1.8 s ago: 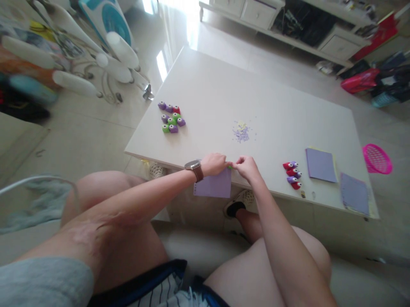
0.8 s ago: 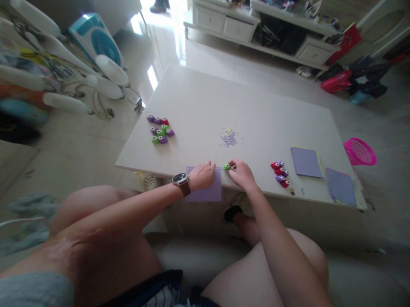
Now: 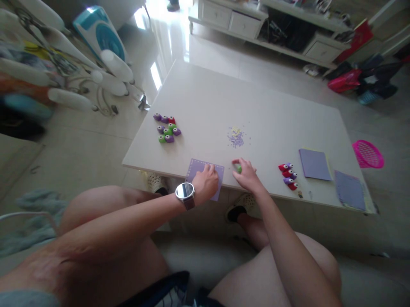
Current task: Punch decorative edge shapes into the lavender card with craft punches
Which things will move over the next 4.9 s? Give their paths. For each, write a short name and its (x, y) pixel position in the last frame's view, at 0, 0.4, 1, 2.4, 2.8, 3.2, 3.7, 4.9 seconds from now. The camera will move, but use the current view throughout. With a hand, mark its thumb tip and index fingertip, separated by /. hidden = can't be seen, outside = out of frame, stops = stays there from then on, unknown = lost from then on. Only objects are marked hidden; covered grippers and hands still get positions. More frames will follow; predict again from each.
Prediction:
lavender card with punched edges: (205, 179) (204, 179) (205, 177) (209, 166) stops
green craft punch: (239, 170) (239, 170) (240, 169) (241, 165) (240, 155) (243, 154) (236, 160) hidden
left hand: (215, 181)/(214, 177) (216, 182)/(214, 177) (215, 181)/(215, 174) (221, 179)/(226, 166) (220, 185)/(225, 173) (218, 188)/(223, 175) (224, 173)/(230, 166) (198, 150)/(201, 153)
right hand: (235, 172)/(232, 163) (235, 171)/(232, 162) (238, 172)/(235, 165) (244, 166)/(239, 164) (239, 162)/(234, 153) (242, 162)/(238, 153) (232, 163)/(234, 156) (225, 167)/(224, 166)

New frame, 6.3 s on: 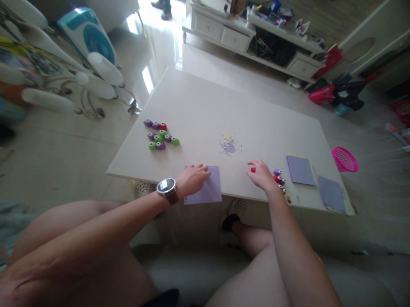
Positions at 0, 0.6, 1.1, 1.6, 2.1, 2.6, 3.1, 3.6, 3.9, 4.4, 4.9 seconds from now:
red craft punch: (253, 170) (231, 176) (228, 176) (226, 176) (226, 176) (224, 178) stops
left hand: (202, 181)/(207, 179) (202, 178)/(203, 171) (206, 171)/(208, 173) (207, 173)/(210, 173) (207, 172)/(210, 171) (207, 172)/(210, 171) (210, 174)/(215, 170) (213, 181)/(213, 177) (213, 181)/(213, 177) (216, 180)/(213, 177) (224, 173)/(213, 174)
right hand: (249, 170)/(248, 165) (233, 176)/(229, 174) (229, 177)/(228, 178) (228, 178)/(227, 179) (227, 178)/(228, 179) (227, 179)/(225, 180) (226, 180)/(222, 181) (227, 179)/(223, 179) (225, 178)/(220, 179) (221, 176)/(225, 176) (221, 177)/(228, 178)

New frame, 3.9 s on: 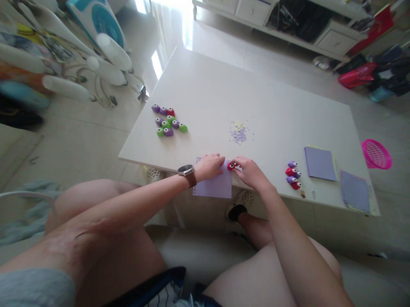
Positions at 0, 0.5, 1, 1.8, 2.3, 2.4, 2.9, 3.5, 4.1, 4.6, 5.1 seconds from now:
red craft punch: (231, 166) (230, 167) (230, 168) (234, 166) (242, 166) (241, 167) (242, 165) (243, 164) (230, 160) (212, 150) (195, 140)
left hand: (221, 170)/(221, 167) (224, 169)/(221, 167) (233, 162)/(222, 164) (223, 168)/(222, 165) (217, 178)/(216, 173) (217, 176)/(216, 172) (217, 180)/(217, 172) (217, 180)/(217, 170) (227, 167)/(230, 160) (193, 143)/(197, 145) (191, 143)/(194, 144)
right hand: (233, 168)/(228, 168) (230, 166)/(234, 166) (229, 167)/(236, 168) (236, 168)/(233, 165) (242, 169)/(236, 164) (240, 170)/(234, 165) (240, 164)/(237, 157) (239, 164)/(237, 157) (230, 164)/(232, 162) stops

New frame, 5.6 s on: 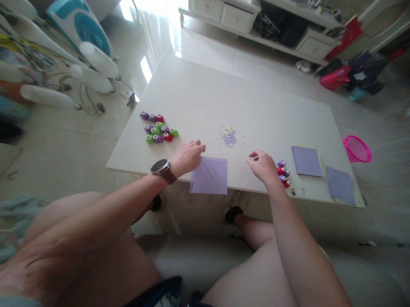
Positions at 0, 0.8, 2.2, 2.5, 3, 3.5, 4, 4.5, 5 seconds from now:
lavender card with punched edges: (209, 176) (200, 178) (202, 178) (202, 178) (202, 178) (203, 180) (204, 181) (204, 181) (208, 183)
red craft punch: (281, 171) (281, 171) (226, 169) (226, 169) (223, 171) stops
left hand: (199, 155)/(203, 154) (204, 168)/(208, 164) (206, 165)/(211, 162) (206, 164)/(211, 161) (207, 164)/(212, 162) (208, 166)/(214, 161) (212, 170)/(213, 169) (220, 167)/(214, 168) (223, 170)/(214, 168)
right hand: (249, 160)/(248, 159) (242, 164)/(239, 160) (229, 170)/(230, 171) (228, 171)/(230, 171) (225, 172)/(225, 173) (225, 173)/(223, 174) (223, 171)/(227, 167) (220, 172)/(228, 171) (222, 172)/(227, 172)

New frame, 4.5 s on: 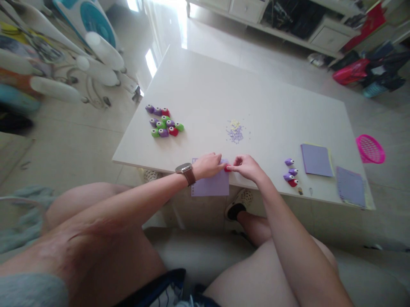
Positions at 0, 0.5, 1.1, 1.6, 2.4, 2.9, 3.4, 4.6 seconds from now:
lavender card with punched edges: (211, 177) (215, 179) (219, 179) (215, 174) (212, 164) (212, 164) (212, 164) (221, 165)
red craft punch: (227, 169) (228, 168) (239, 168) (246, 168) (246, 171) (239, 165) (200, 148) (178, 128)
left hand: (226, 163)/(219, 165) (229, 166)/(219, 164) (218, 165)/(217, 166) (216, 180)/(218, 173) (214, 177)/(217, 168) (221, 172)/(225, 162) (199, 152)/(203, 150) (207, 166)/(214, 162)
right hand: (225, 168)/(234, 168) (227, 169)/(232, 169) (238, 168)/(241, 166) (247, 169)/(244, 169) (244, 163)/(241, 151) (237, 168)/(237, 166) (214, 155)/(219, 153) (269, 163)/(267, 160)

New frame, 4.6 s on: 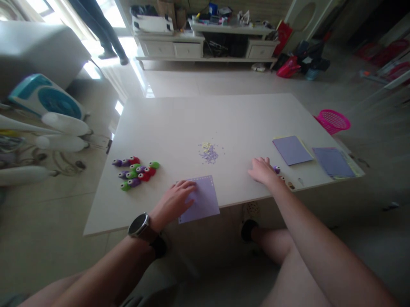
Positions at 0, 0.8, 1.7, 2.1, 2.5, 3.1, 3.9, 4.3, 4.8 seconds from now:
lavender card with punched edges: (197, 199) (190, 207) (189, 198) (186, 191) (171, 218) (177, 209) (174, 225) (181, 213) (178, 215)
purple craft punch: hidden (215, 186) (212, 185) (213, 182) (224, 203) (213, 193) (205, 190) (209, 185) (202, 189)
left hand: (191, 198)/(198, 190) (186, 201)/(187, 189) (189, 199)/(193, 187) (184, 197)/(192, 186) (187, 207)/(191, 200) (187, 192)/(186, 183) (185, 200)/(189, 193) (187, 194)/(192, 186) (184, 193)/(189, 187)
right hand: (251, 169)/(249, 166) (218, 187)/(213, 189) (215, 190)/(209, 186) (217, 188)/(214, 186) (225, 201)/(226, 200) (215, 194)/(213, 192) (210, 190)/(206, 190) (213, 186)/(208, 186) (208, 191)/(203, 190)

